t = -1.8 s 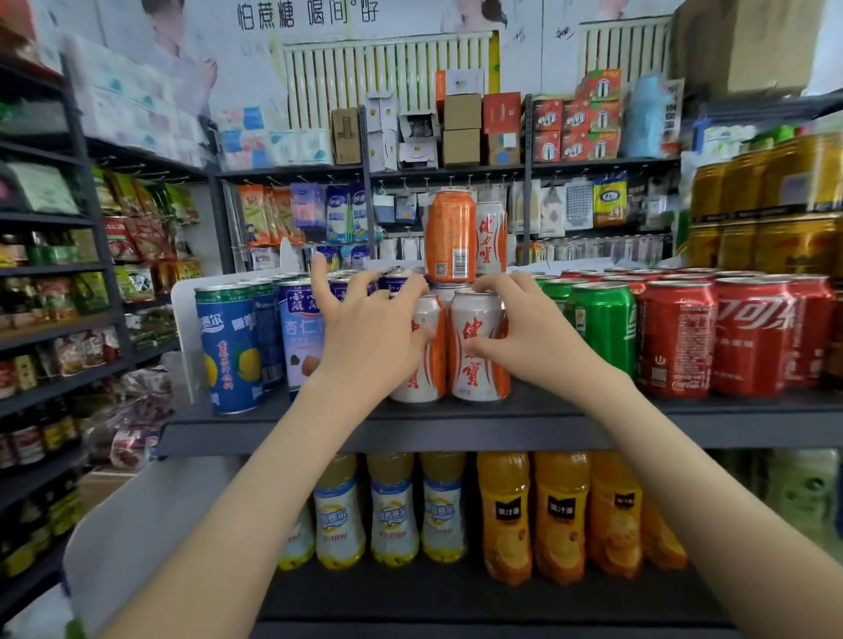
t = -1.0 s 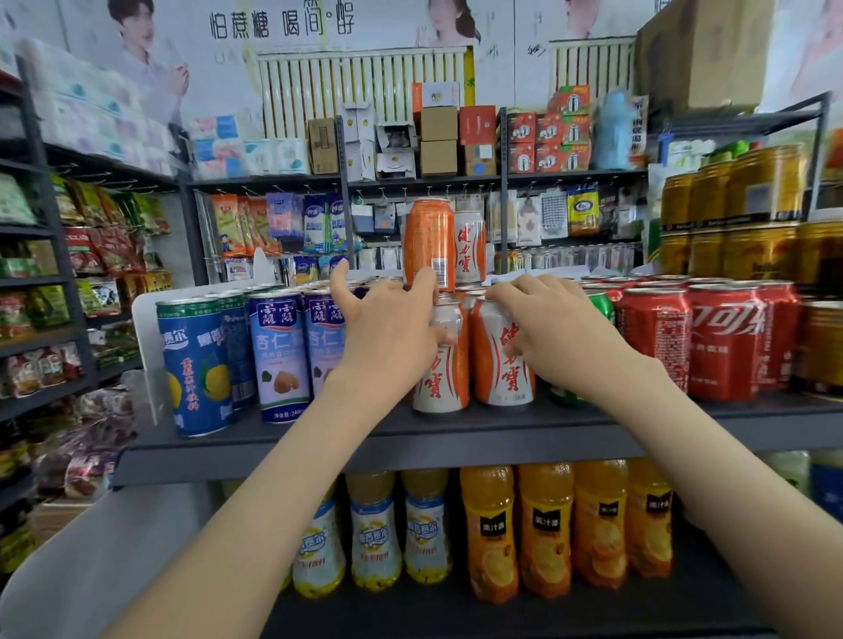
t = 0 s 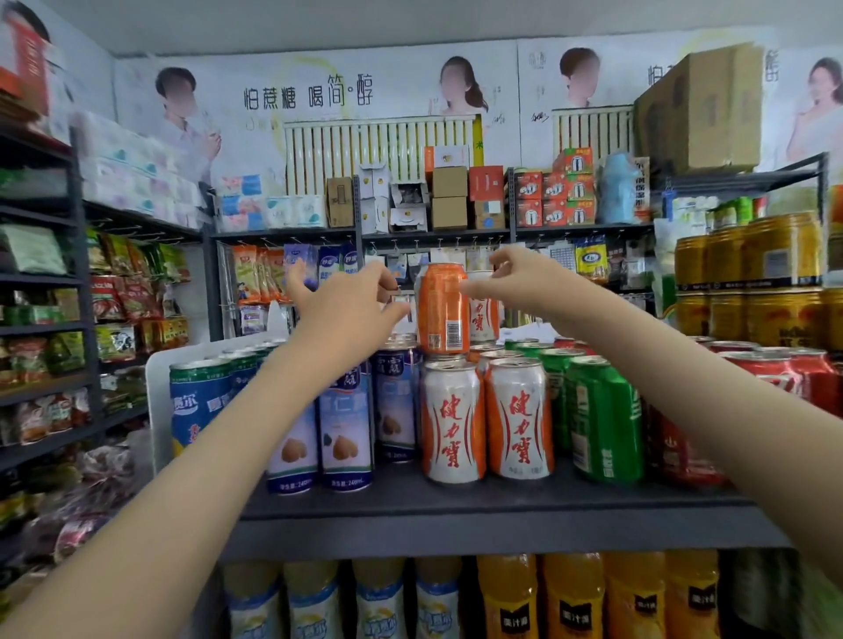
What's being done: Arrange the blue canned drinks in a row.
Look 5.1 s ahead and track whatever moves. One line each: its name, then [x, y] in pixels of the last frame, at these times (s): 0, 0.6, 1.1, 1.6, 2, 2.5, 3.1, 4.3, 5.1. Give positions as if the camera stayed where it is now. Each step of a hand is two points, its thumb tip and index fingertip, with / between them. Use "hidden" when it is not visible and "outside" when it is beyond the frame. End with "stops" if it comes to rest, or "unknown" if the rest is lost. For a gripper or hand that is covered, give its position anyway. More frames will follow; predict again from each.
green Sprite can: [606, 420] [606, 420] [606, 420] [606, 420] [606, 420] [606, 420] [611, 425] [633, 420] [633, 421]
red Coca-Cola can: [685, 451] [685, 451] [685, 451] [685, 451] [685, 451] [685, 451] [685, 451] [752, 426] [709, 420]
left hand: [407, 289]/[393, 283] [397, 314]/[388, 312] [385, 317]/[391, 330] [410, 342]/[403, 334] [414, 346]/[404, 344] [417, 346]/[409, 317] [565, 386]/[545, 351] [632, 400]/[586, 343] [639, 396]/[604, 342]
right hand: [451, 287]/[484, 257] [405, 294]/[454, 269] [420, 296]/[434, 267] [424, 299]/[433, 262] [418, 298]/[434, 261] [427, 288]/[450, 241] [552, 376]/[596, 365] [640, 375]/[654, 351] [645, 383]/[660, 363]

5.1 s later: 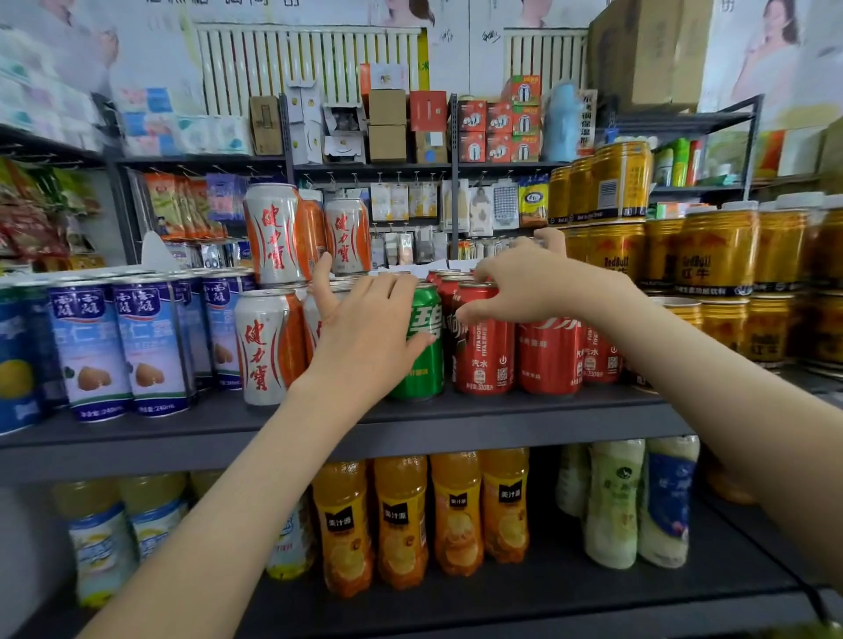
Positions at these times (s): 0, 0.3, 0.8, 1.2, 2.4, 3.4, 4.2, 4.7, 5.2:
red Coca-Cola can: [551, 350] [551, 350] [551, 350] [546, 338] [542, 336] [538, 337] [527, 337] stops
red Coca-Cola can: [602, 353] [602, 353] [602, 353] [602, 353] [635, 325] [611, 330] [635, 334] stops
left hand: [439, 320]/[415, 268] [436, 317]/[415, 267] [438, 332]/[406, 290] [498, 318]/[470, 261] [570, 312]/[533, 275] [565, 312]/[534, 273] [679, 339]/[637, 301] [788, 311]/[744, 274] [813, 309]/[757, 278]
right hand: [449, 308]/[483, 291] [456, 307]/[443, 270] [470, 314]/[443, 260] [516, 298]/[526, 274] [595, 301]/[597, 281] [585, 311]/[554, 271] [762, 279]/[742, 246] outside outside

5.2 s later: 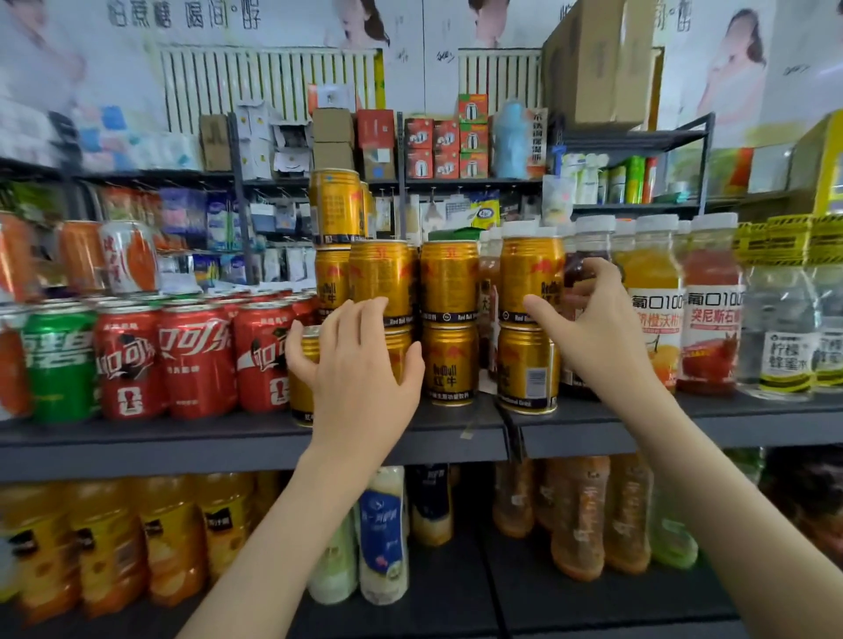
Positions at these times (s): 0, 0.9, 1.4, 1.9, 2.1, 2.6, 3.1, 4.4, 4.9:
gold Red Bull can: [531, 281] [421, 228] [294, 256] [312, 285] stops
gold Red Bull can: [528, 370] [528, 370] [528, 370] [520, 368] [522, 366] [527, 365] [492, 230] [292, 171] [294, 185]
left hand: [413, 341]/[384, 307] [435, 255]/[401, 198] [328, 225]/[302, 228] [341, 263]/[309, 247] [332, 264]/[314, 244] [330, 263]/[300, 242] [336, 253]/[287, 233] [313, 183]/[316, 183] [310, 197]/[310, 197]
right hand: [524, 295]/[581, 254] [402, 263]/[434, 190] [425, 266]/[440, 217] [495, 322]/[520, 283] [495, 336]/[532, 291] [487, 357]/[549, 330] [460, 212]/[498, 184] [307, 180]/[309, 102] [307, 192]/[303, 123]

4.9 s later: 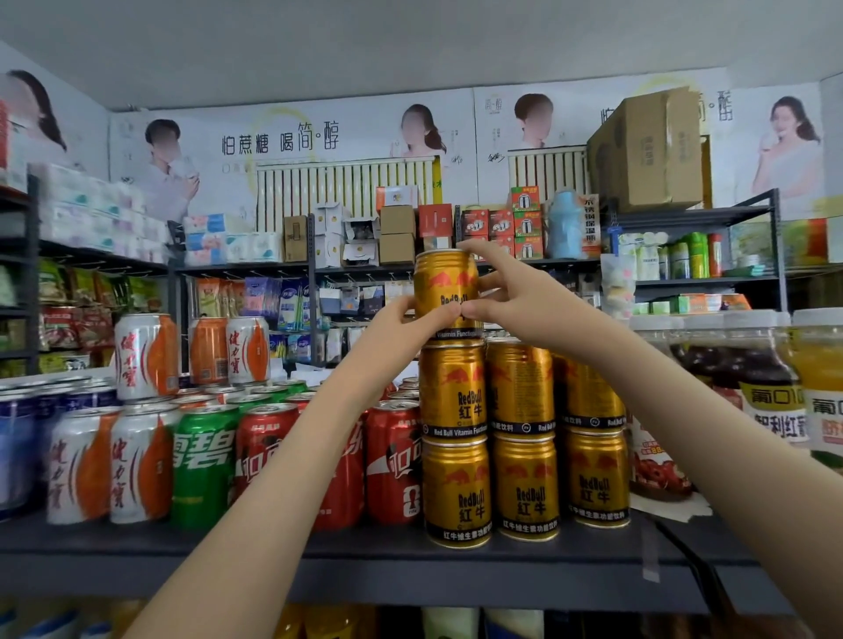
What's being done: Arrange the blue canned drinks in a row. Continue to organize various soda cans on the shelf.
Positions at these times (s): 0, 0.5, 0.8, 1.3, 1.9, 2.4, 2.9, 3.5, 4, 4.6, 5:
left hand: [460, 304]/[446, 300] [483, 331]/[446, 308] [468, 333]/[435, 300] [402, 408]/[379, 359] outside outside outside outside outside outside outside
right hand: [455, 300]/[452, 237] [451, 313]/[461, 236] [457, 327]/[474, 241] [439, 415]/[440, 351] outside outside outside outside outside outside outside

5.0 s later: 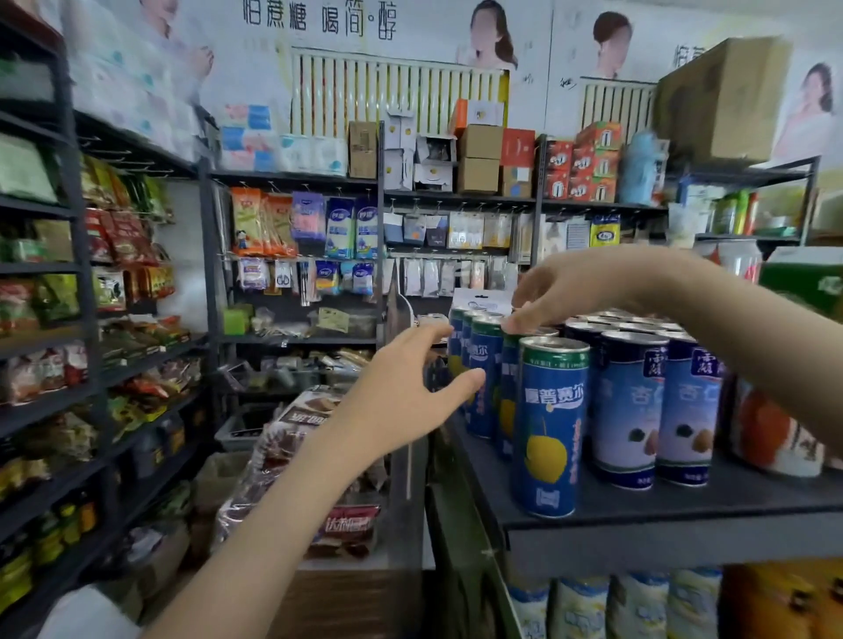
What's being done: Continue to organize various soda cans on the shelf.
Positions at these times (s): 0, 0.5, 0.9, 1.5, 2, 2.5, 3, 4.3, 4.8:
blue can with yellow fruit: [549, 426] [549, 426] [553, 420] [538, 417] stops
blue can with yellow fruit: [514, 393] [509, 383] [503, 362] [492, 382] stops
blue can with yellow fruit: [483, 377] [483, 377] [483, 377] [483, 377] [474, 357] [467, 350] [466, 371] [475, 372] [475, 372]
left hand: [484, 367]/[463, 317] [516, 378]/[482, 310] [591, 416]/[513, 387] [575, 386]/[509, 360] [456, 330]/[447, 302] [517, 383]/[483, 371] [492, 363]/[464, 356] [447, 312]/[439, 302] [449, 305]/[444, 318]
right hand: [493, 326]/[510, 320] [496, 337]/[531, 322] [473, 337]/[510, 329] [472, 302]/[510, 313] [479, 322]/[506, 311] [471, 327]/[482, 317] [451, 319]/[476, 307] [451, 323]/[460, 291] [457, 327]/[471, 311]

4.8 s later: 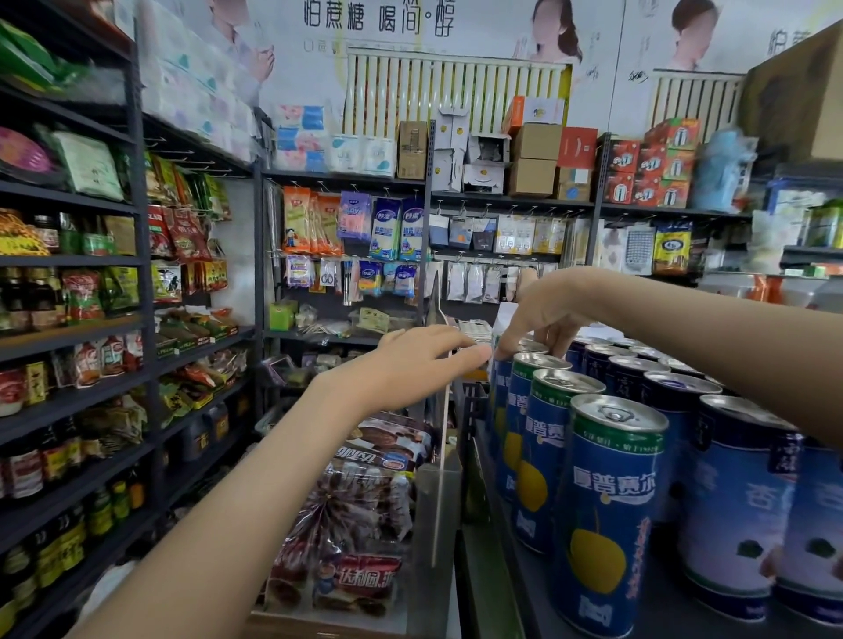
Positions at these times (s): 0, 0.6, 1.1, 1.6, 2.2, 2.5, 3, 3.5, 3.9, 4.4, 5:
blue and white almond milk can: [740, 509] [740, 509] [740, 509] [740, 509] [740, 509] [740, 509] [740, 509] [740, 509] [743, 499] [708, 482] [699, 480]
blue and white almond milk can: [817, 530] [817, 530] [817, 530] [817, 530] [817, 530] [817, 530] [817, 530] [817, 530] [831, 513] [823, 508] [834, 521]
left hand: [493, 344]/[486, 354] [475, 305]/[477, 317] [462, 302]/[475, 333] [447, 295]/[467, 334] [449, 314]/[462, 321] [458, 328]/[459, 317] [602, 445]/[561, 364] outside [827, 569]/[723, 498] [777, 544]/[701, 513] [767, 549]/[688, 490]
right hand: [501, 363]/[519, 340] [488, 340]/[511, 320] [494, 333]/[483, 324] [501, 344]/[512, 345] [499, 346]/[502, 348] [489, 341]/[501, 329] [570, 276]/[570, 270] outside outside [802, 559]/[815, 528] [811, 574]/[822, 526]

